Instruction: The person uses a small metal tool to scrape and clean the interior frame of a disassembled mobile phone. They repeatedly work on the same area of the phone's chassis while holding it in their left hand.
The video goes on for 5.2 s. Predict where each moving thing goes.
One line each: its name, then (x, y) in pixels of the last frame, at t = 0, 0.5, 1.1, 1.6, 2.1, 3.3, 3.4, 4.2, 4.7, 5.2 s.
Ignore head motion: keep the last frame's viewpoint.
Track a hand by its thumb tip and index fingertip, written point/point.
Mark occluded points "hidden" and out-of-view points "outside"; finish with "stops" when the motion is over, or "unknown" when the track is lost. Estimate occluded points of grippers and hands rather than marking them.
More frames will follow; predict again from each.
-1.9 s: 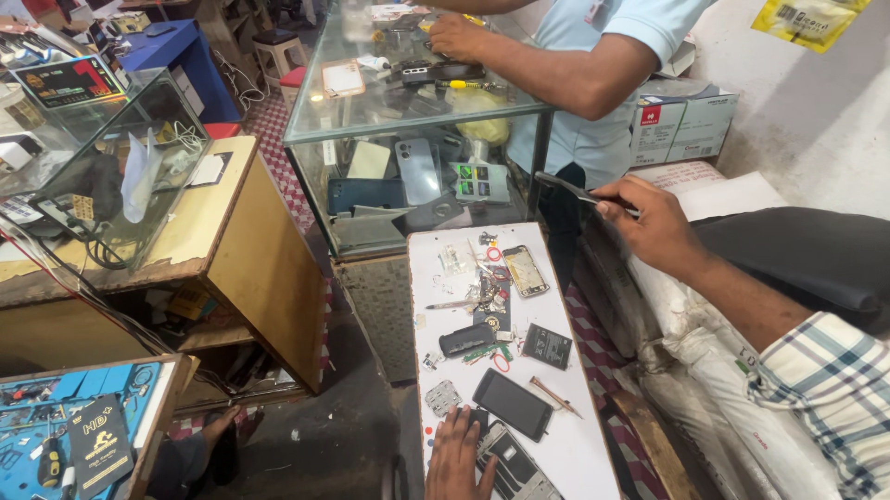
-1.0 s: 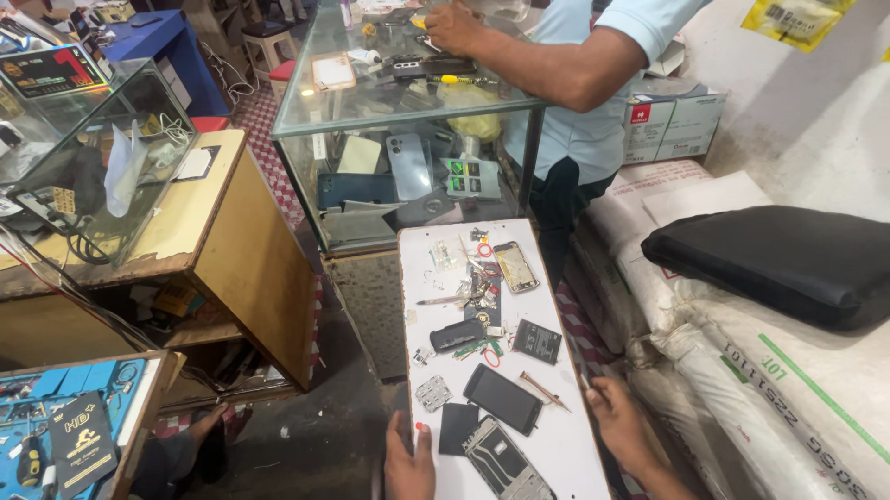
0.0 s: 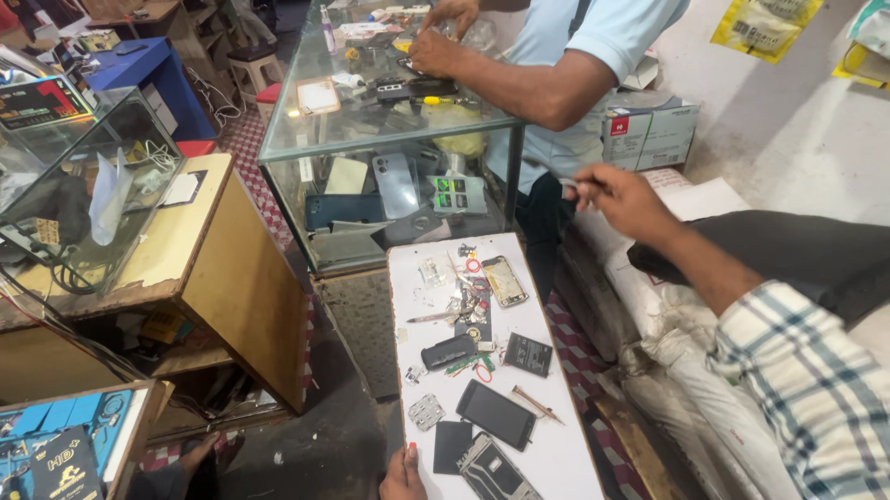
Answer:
black and white toothbrush: (567, 181) (562, 136) (578, 126) (562, 130) (559, 120) hidden hidden hidden hidden hidden
left hand: (413, 444)/(409, 441) (417, 447)/(415, 447) (416, 449)/(414, 444) (418, 446)/(415, 442) (418, 444)/(416, 441) (419, 446)/(417, 443) (418, 445)/(415, 441) (422, 459)/(413, 451) (420, 459)/(416, 458) (429, 444)/(400, 417)
right hand: (581, 187)/(572, 184) (568, 142)/(565, 147) (588, 140)/(584, 148) (577, 146)/(572, 146) (582, 140)/(570, 136) (601, 13)/(592, 16) outside (577, 403)/(579, 386) (564, 411)/(575, 387) (551, 441)/(556, 416)

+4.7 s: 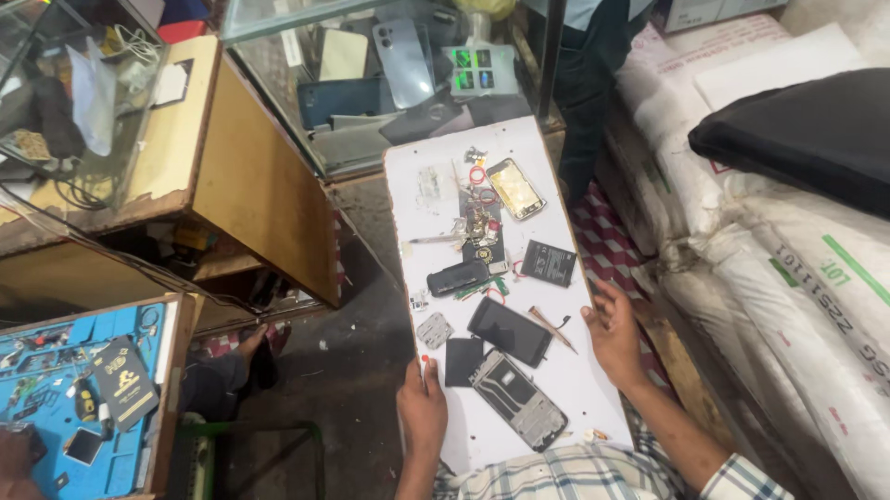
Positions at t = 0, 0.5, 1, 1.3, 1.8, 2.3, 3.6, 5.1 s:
small copper-coloured screwdriver: (552, 329) (552, 329) (552, 329) (555, 336) (572, 321) (596, 321) (577, 352) (556, 353)
left hand: (429, 363)/(427, 360) (438, 350)/(408, 325) (446, 346)/(413, 317) (449, 340)/(416, 310) (444, 346)/(417, 319) (440, 349)/(413, 322) (445, 342)/(418, 315) (452, 339)/(433, 316)
right hand: (583, 313)/(597, 287) (564, 348)/(572, 323) (567, 349)/(572, 338) (570, 339)/(576, 331) (586, 324)/(569, 302) (590, 321)/(583, 313) (573, 338)/(563, 310) (535, 356)/(534, 335)

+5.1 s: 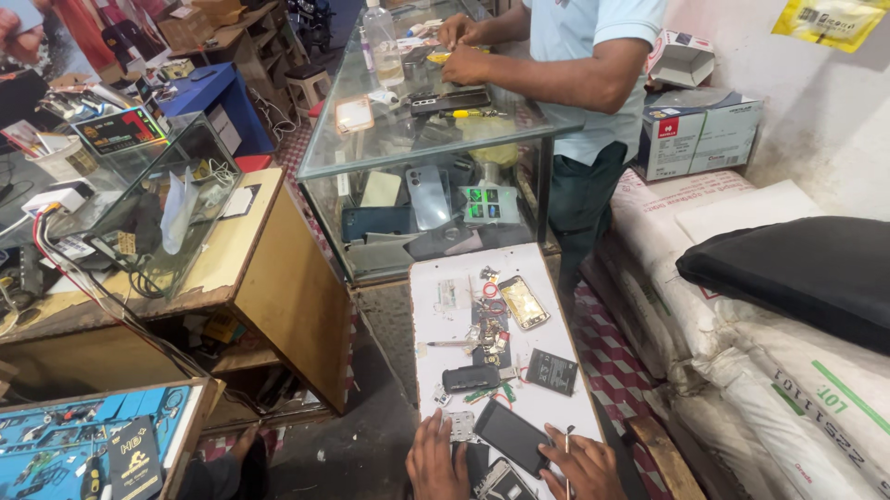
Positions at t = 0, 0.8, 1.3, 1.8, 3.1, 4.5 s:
small copper-coloured screwdriver: (567, 461) (577, 467) (580, 461) (576, 454) (563, 459) (591, 461)
grey and black phone chassis: (506, 483) (506, 483) outside (512, 493) (513, 484) (444, 426)
left hand: (464, 446)/(447, 419) (467, 460)/(463, 449) outside/(500, 483) outside/(508, 487) (505, 477)/(504, 464) (393, 428)/(402, 410)
right hand: (547, 471)/(546, 447) (557, 455)/(551, 442) (550, 456)/(541, 446) (549, 441)/(543, 424) (547, 456)/(537, 444) (572, 451)/(564, 432)

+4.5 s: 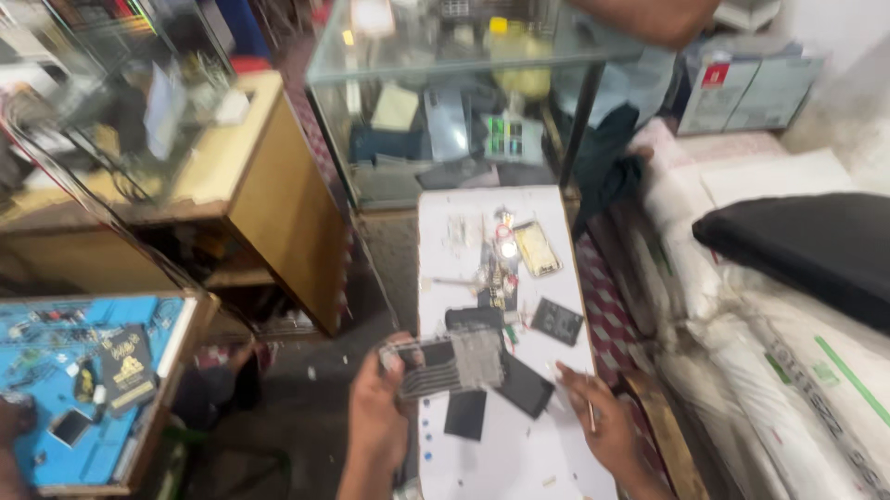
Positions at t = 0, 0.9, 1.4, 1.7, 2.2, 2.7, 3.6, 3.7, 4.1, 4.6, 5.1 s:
small copper-coloured screwdriver: (590, 408) (600, 398) (583, 394) (581, 391) (578, 390) (581, 383) (588, 396) (595, 393) (599, 382) (578, 382) (576, 375)
grey and black phone chassis: (448, 364) (520, 414) (521, 422) (475, 406) (473, 402) (467, 404) (474, 398) (479, 397) (475, 392) (467, 399) (467, 401)
left hand: (396, 361)/(406, 344) (475, 441)/(475, 411) (501, 447)/(503, 441) (468, 425)/(474, 405) (458, 419)/(471, 401) (453, 416)/(468, 394) (464, 410)/(478, 396) (470, 408)/(482, 392) (470, 408)/(482, 392) (457, 410)/(469, 391) (458, 414)/(471, 392)
right hand: (572, 397)/(566, 379) (573, 388)/(572, 390) (563, 387)/(556, 381) (563, 391)/(566, 342) (559, 388)/(567, 340) (571, 380)/(583, 339) (582, 408)/(585, 378) (587, 406)/(592, 375) (592, 392)/(598, 366) (572, 394)/(577, 367) (571, 386)/(576, 355)

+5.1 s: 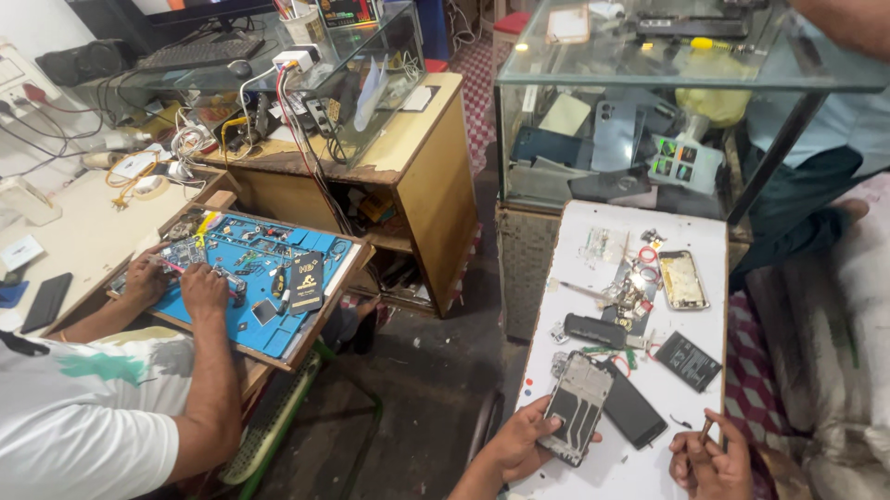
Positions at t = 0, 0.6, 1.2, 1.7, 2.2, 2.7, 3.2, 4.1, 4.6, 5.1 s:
small copper-coloured screwdriver: (704, 432) (707, 432) (708, 439) (705, 446) (693, 428) (687, 428) (696, 444) (687, 445) (686, 475) (639, 483)
grey and black phone chassis: (573, 407) (579, 407) (575, 407) (569, 406) (574, 403) (573, 405) (575, 407) (589, 411) (587, 406) (615, 437)
left hand: (562, 416)/(578, 401) (564, 416)/(582, 401) (562, 413)/(579, 400) (557, 415)/(574, 398) (558, 409)/(576, 395) (560, 412)/(578, 399) (559, 413)/(578, 401) (572, 406)/(593, 403) (574, 403)/(593, 399) (600, 449)/(616, 433)
right hand: (693, 441)/(710, 411) (697, 441)/(712, 409) (698, 441)/(704, 408) (687, 435)/(679, 420) (694, 427)/(679, 411) (689, 437)/(674, 416) (681, 436)/(664, 429) (668, 450)/(665, 439) (670, 464)/(664, 452) (627, 477)/(614, 474)

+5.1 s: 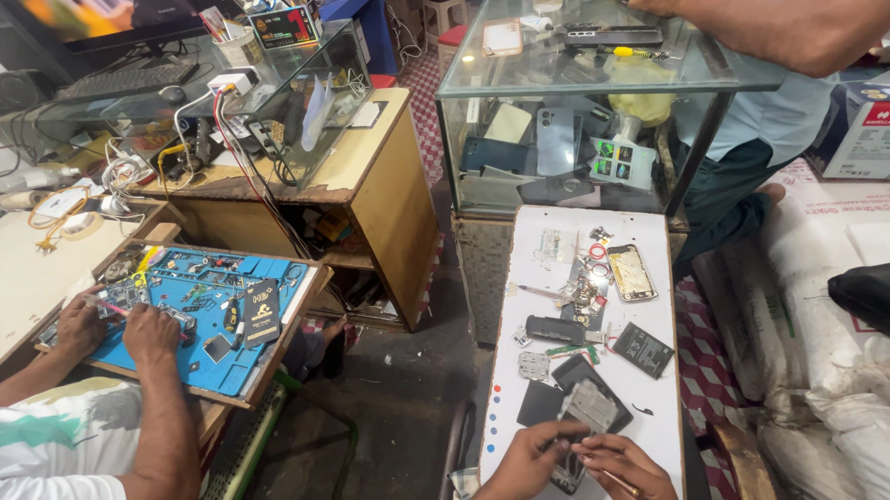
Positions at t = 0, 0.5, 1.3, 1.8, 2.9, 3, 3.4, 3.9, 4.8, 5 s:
small copper-coloured screwdriver: (609, 472) (623, 471) (619, 461) (635, 452) (635, 440) (628, 443) (619, 446) (626, 448) (632, 459) (635, 463)
grey and black phone chassis: (581, 431) (587, 436) (572, 422) (602, 409) (589, 404) (580, 411) (578, 412) (585, 410) (582, 417) (580, 426)
left hand: (569, 444)/(582, 427) (579, 454)/(580, 451) (575, 450)/(570, 445) (599, 443)/(600, 435) (592, 439)/(591, 422) (585, 439)/(585, 427) (583, 445)/(580, 434) (591, 444)/(588, 432) (584, 450)/(583, 430) (572, 444)/(562, 400)
right hand: (598, 469)/(586, 467) (603, 462)/(594, 458) (607, 465)/(604, 446) (635, 456)/(641, 455) (641, 446)/(646, 436) (636, 451)/(640, 441) (630, 457)/(638, 441) (640, 458)/(645, 448) (640, 473)/(636, 452) (636, 474)/(636, 464)

